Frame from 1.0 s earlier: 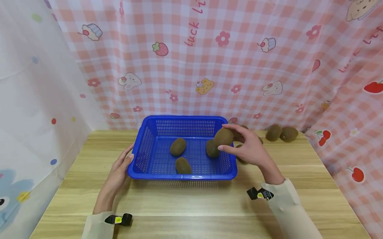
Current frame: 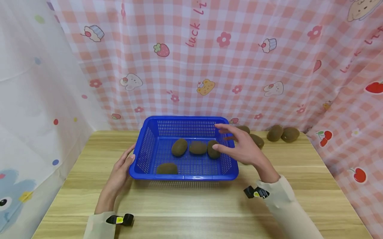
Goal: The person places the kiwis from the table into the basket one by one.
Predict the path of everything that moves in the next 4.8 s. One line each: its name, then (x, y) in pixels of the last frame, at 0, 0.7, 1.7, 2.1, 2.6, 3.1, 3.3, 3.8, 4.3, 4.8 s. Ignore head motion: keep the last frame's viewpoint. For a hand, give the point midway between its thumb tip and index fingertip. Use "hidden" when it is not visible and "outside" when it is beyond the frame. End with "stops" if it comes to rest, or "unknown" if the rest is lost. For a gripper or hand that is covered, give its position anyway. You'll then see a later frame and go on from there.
brown kiwi: (244, 154) (244, 154) (244, 154) (244, 154) (246, 153) (245, 153) (245, 153) (245, 151) (246, 147) (248, 142)
right hand: (213, 135) (226, 132) (241, 139) (242, 144) (240, 149) (241, 150) (241, 150) (241, 149) (242, 145) (245, 140)

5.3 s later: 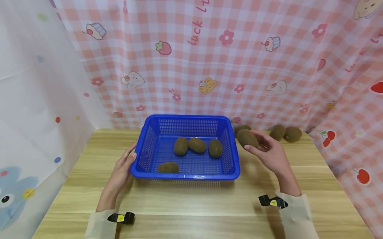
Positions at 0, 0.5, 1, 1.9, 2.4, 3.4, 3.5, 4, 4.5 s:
brown kiwi: (247, 139) (242, 134) (229, 133) (183, 162) stops
right hand: (245, 137) (238, 133) (226, 133) (217, 144) (226, 133) (245, 129) (246, 129) (252, 131) (254, 134)

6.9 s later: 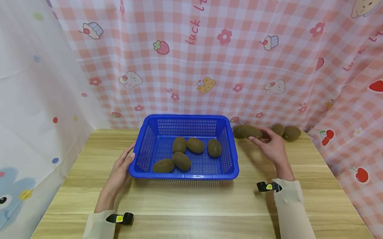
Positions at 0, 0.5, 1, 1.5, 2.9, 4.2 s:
brown kiwi: (251, 132) (246, 130) (238, 131) (229, 138) (204, 167) (204, 167)
right hand: (250, 131) (244, 129) (237, 131) (227, 138) (229, 133) (243, 127)

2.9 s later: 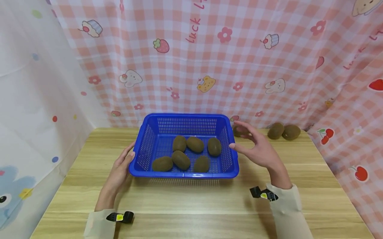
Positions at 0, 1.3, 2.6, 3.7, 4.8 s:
brown kiwi: (241, 131) (241, 131) (242, 129) (241, 127) (230, 125)
right hand: (230, 132) (243, 126) (239, 126) (238, 124) (227, 125)

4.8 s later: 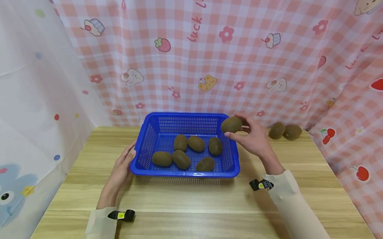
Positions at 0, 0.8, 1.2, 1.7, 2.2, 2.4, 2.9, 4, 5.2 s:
brown kiwi: (232, 125) (212, 138) (197, 156) stops
right hand: (228, 124) (209, 135) (210, 136) (214, 133) (228, 126) (235, 124) (249, 122) (267, 124) (271, 129)

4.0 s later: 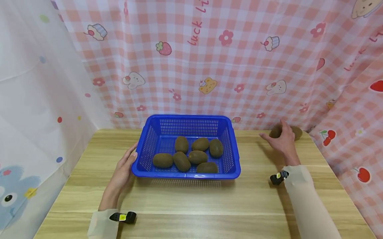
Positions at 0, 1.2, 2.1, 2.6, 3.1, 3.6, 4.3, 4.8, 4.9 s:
brown kiwi: (276, 131) (278, 133) (274, 134) (271, 133) (266, 131) (256, 129) (241, 123) (227, 120) (222, 119)
right hand: (268, 126) (271, 131) (270, 130) (267, 130) (262, 129) (253, 127) (240, 122) (225, 119) (220, 119)

